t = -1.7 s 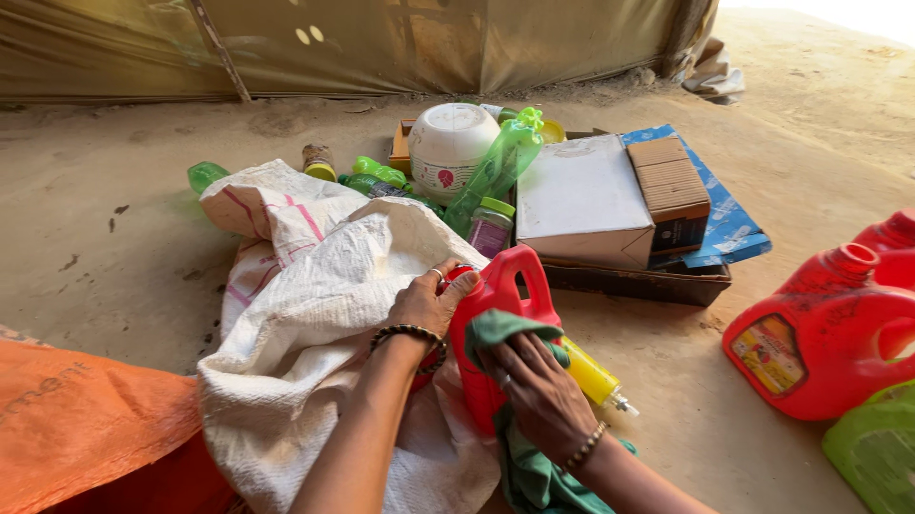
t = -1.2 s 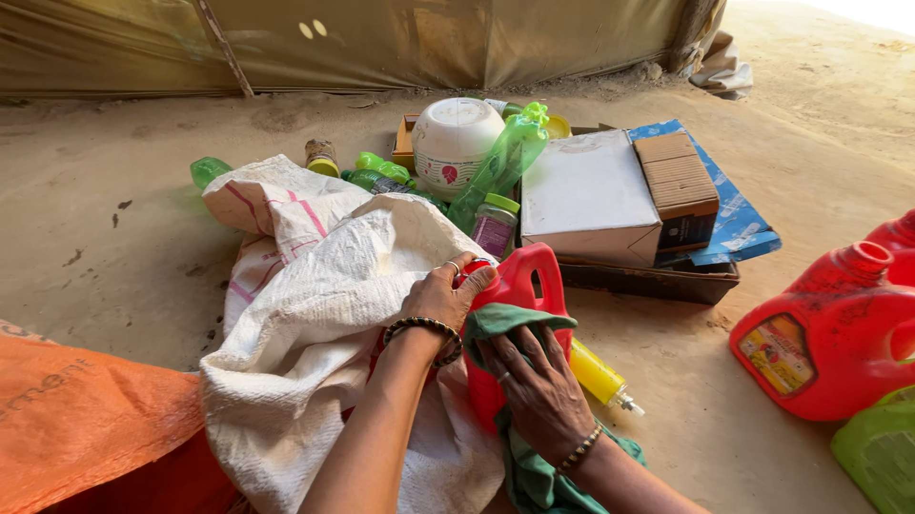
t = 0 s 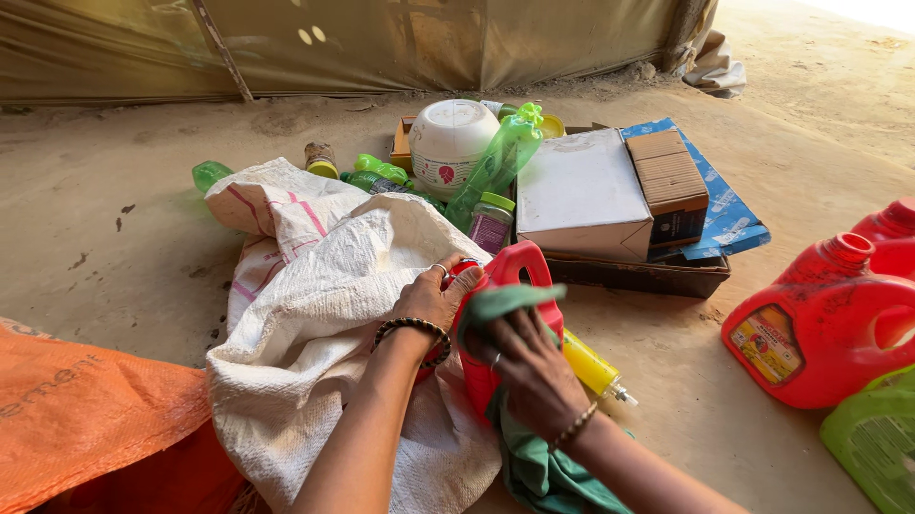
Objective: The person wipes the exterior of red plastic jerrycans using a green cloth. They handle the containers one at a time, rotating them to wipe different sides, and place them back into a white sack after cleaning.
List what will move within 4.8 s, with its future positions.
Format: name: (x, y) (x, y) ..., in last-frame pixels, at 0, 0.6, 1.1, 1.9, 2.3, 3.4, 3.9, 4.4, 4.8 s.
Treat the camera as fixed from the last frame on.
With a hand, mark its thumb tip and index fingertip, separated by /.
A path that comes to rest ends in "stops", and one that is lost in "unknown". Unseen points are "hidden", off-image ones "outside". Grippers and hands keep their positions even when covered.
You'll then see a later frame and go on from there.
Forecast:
red rectangular jerrycan: (508, 317) (497, 332) (506, 328) (510, 320) (508, 324) (495, 315) (503, 304) (522, 305) (522, 309)
green cloth: (532, 428) (561, 439) (552, 446) (539, 449) (562, 442) (551, 447) (549, 441) (560, 442) (571, 438)
left hand: (482, 273)/(464, 260) (477, 271)/(456, 258) (477, 266)/(453, 257) (487, 261)/(462, 248) (481, 264)/(460, 256) (467, 268)/(416, 277) (482, 268)/(434, 281) (504, 272)/(466, 300) (505, 268)/(486, 315)
right hand: (512, 372)/(476, 338) (558, 356)/(535, 305) (554, 378)/(549, 335) (509, 406)/(492, 369) (560, 371)/(541, 340) (539, 385)/(516, 351) (522, 394)/(505, 358) (567, 370)/(553, 345) (521, 356)/(564, 279)

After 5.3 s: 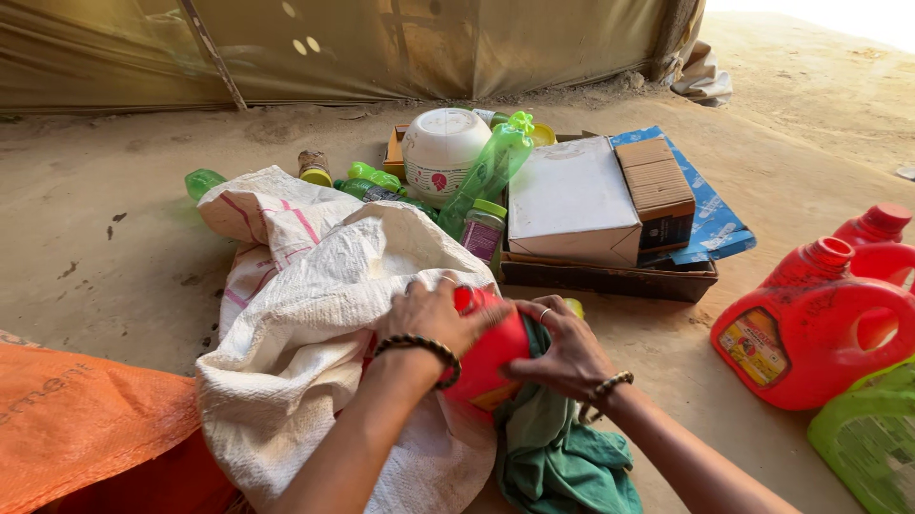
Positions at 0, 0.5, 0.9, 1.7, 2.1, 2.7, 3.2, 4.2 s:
red rectangular jerrycan: (486, 350) (483, 349) (484, 355) (566, 317) (573, 291) (555, 290) (673, 306) (722, 266)
green cloth: (558, 445) (570, 447) (603, 448) (611, 458) stops
white woven sack: (333, 334) (333, 334) (333, 334) (333, 334) (333, 334) (333, 334) (350, 331) (353, 340)
left hand: (505, 313)/(445, 278) (464, 300)/(405, 287) (454, 303)/(397, 305) (463, 269)/(468, 315) (494, 295)/(426, 319) (568, 285)/(460, 296) (552, 285)/(504, 296) (526, 290)/(486, 294)
right hand: (510, 371)/(514, 303) (524, 435)/(502, 403) (670, 365)/(675, 368) (593, 315)/(618, 315) (658, 283)/(652, 286) (596, 370)/(624, 331) (659, 369)/(677, 361) (688, 310)/(679, 316)

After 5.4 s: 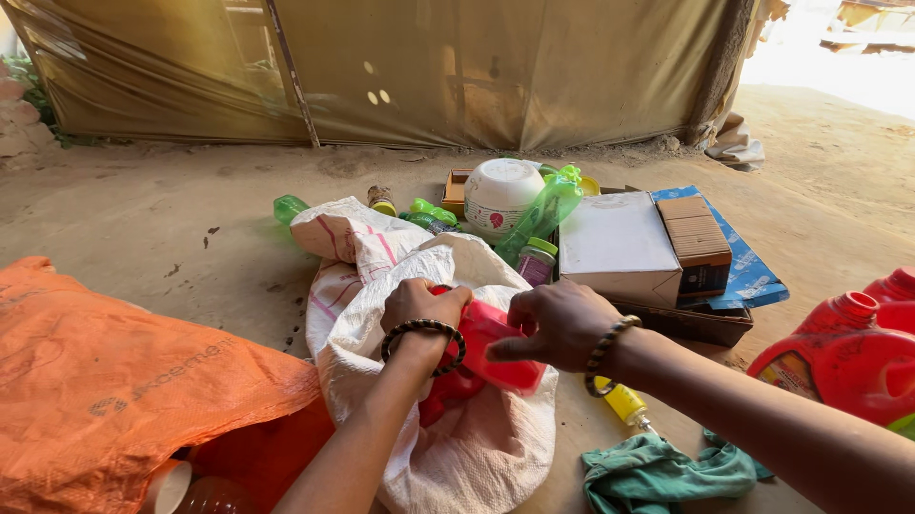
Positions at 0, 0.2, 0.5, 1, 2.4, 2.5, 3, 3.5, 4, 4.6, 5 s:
red rectangular jerrycan: (497, 347) (476, 360) (497, 345) (511, 282) (485, 282) (489, 287) (584, 369) stops
red rounded jerrycan without cap: (844, 364) (844, 364) (844, 364) (844, 364) (844, 364) (844, 364) (844, 364) (844, 364) (844, 364) (833, 371) (768, 385)
white woven sack: (417, 350) (414, 353) (424, 347) (423, 336) (421, 323) (420, 326) (419, 323) (457, 332) (461, 332) (474, 312) (474, 308)
left hand: (470, 296)/(444, 301) (452, 275)/(442, 302) (442, 355)/(360, 317) (374, 331)/(386, 294) (399, 371)/(414, 296) (396, 367)/(415, 297) (392, 377)/(419, 313) (379, 381)/(402, 314) (531, 364)/(537, 321) (579, 371)/(586, 320) (641, 377)/(619, 323)
right hand: (495, 356)/(526, 335) (520, 333)/(541, 328) (580, 303)/(589, 318) (579, 300)/(577, 313) (497, 324)/(493, 349) (502, 333)/(514, 360) (531, 329)/(550, 305) (603, 345)/(605, 332) (729, 362)/(735, 333) (871, 366)/(910, 352) (801, 306)/(812, 304)

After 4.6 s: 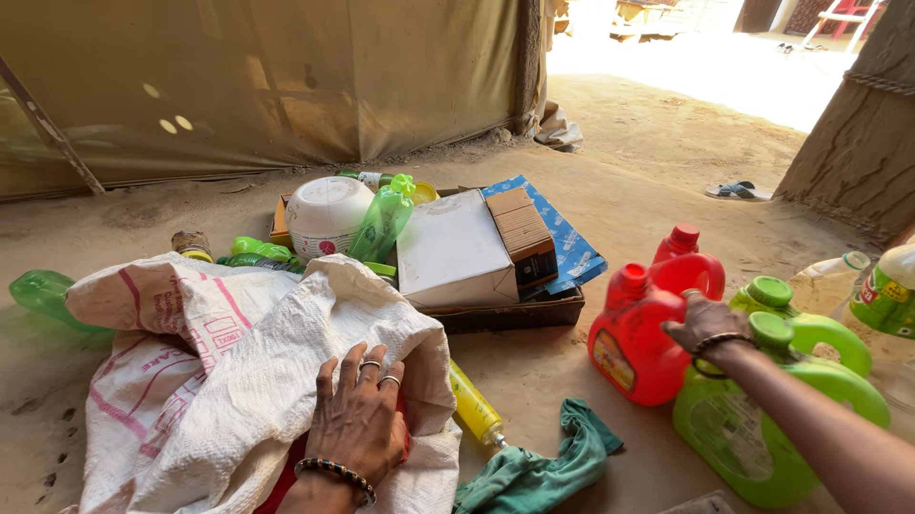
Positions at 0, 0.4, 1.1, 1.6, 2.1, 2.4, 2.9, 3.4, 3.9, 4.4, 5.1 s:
green cloth: (543, 468) (543, 468) (543, 468) (542, 475) (579, 385) (583, 368) (541, 472) (541, 476) (541, 468) (534, 484) (538, 481)
red rounded jerrycan without cap: (639, 337) (585, 372) (439, 440) (432, 446) (445, 436) (456, 454) (461, 469) (458, 460) (452, 465) (464, 455) (463, 453)
white woven sack: (265, 383) (253, 384) (248, 399) stops
left hand: (393, 423)/(395, 360) (454, 414)/(429, 354) (404, 399)/(383, 382) (388, 408)/(371, 390) (395, 416)/(386, 390) (403, 425)/(399, 397) (438, 386)/(421, 369) (441, 386)/(421, 365) (425, 392)/(430, 364) (453, 356)/(449, 355) (431, 381)/(446, 352)
right hand: (664, 326)/(688, 306) (596, 290)/(607, 284) (505, 379)/(485, 358) (593, 503)/(570, 462) (637, 296)/(634, 296) (573, 319)/(573, 295) (465, 389)/(481, 361) (498, 412)/(488, 393) (457, 406)/(443, 381) (489, 411)/(478, 395) (478, 378)/(474, 371)

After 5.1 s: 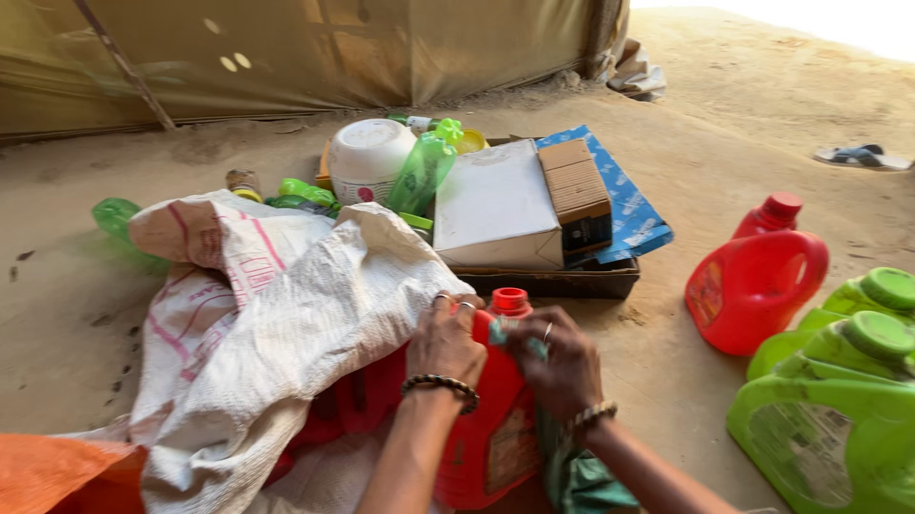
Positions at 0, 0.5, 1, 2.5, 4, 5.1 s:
green cloth: (569, 445) (585, 430) (571, 462) (523, 422) (525, 427) (564, 429)
left hand: (460, 336)/(478, 307) (471, 338)/(487, 303) (468, 343)/(486, 302) (473, 339)/(480, 306) (482, 335)/(502, 305) (477, 334)/(497, 297)
right hand: (510, 337)/(506, 329) (505, 420)/(488, 396) (572, 430)/(568, 391) (507, 376)/(497, 338) (503, 369)/(517, 311) (510, 443)/(518, 385)

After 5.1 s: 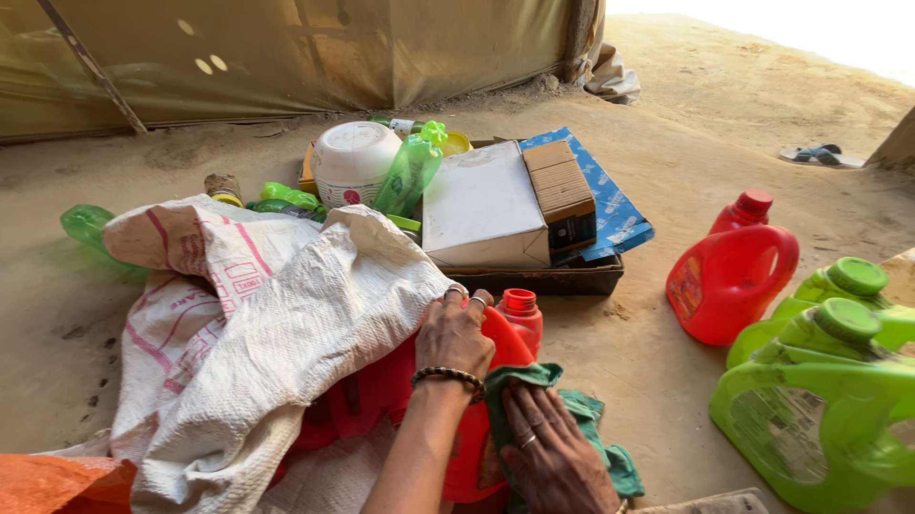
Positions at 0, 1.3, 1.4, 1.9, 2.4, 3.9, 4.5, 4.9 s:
green cloth: (560, 425) (547, 424) (535, 438) (542, 439) (537, 443) (537, 452) (548, 467) (545, 461)
red rounded jerrycan without cap: (486, 400) (487, 400) (493, 403) (493, 403) (494, 407) (483, 412) (458, 448) (473, 428)
left hand: (470, 334)/(488, 298) (479, 331)/(496, 298) (485, 329)/(499, 301) (474, 310)/(470, 298) (488, 319)/(482, 305) (422, 277)/(479, 312) (451, 377)/(436, 383) (459, 381)/(423, 371)
right hand: (505, 442)/(512, 384) (506, 442)/(517, 379) (501, 401)/(513, 340) (548, 410)/(529, 397) (490, 328)/(489, 297) (490, 364)/(450, 327) (414, 456)/(397, 436) (404, 473)/(389, 457)

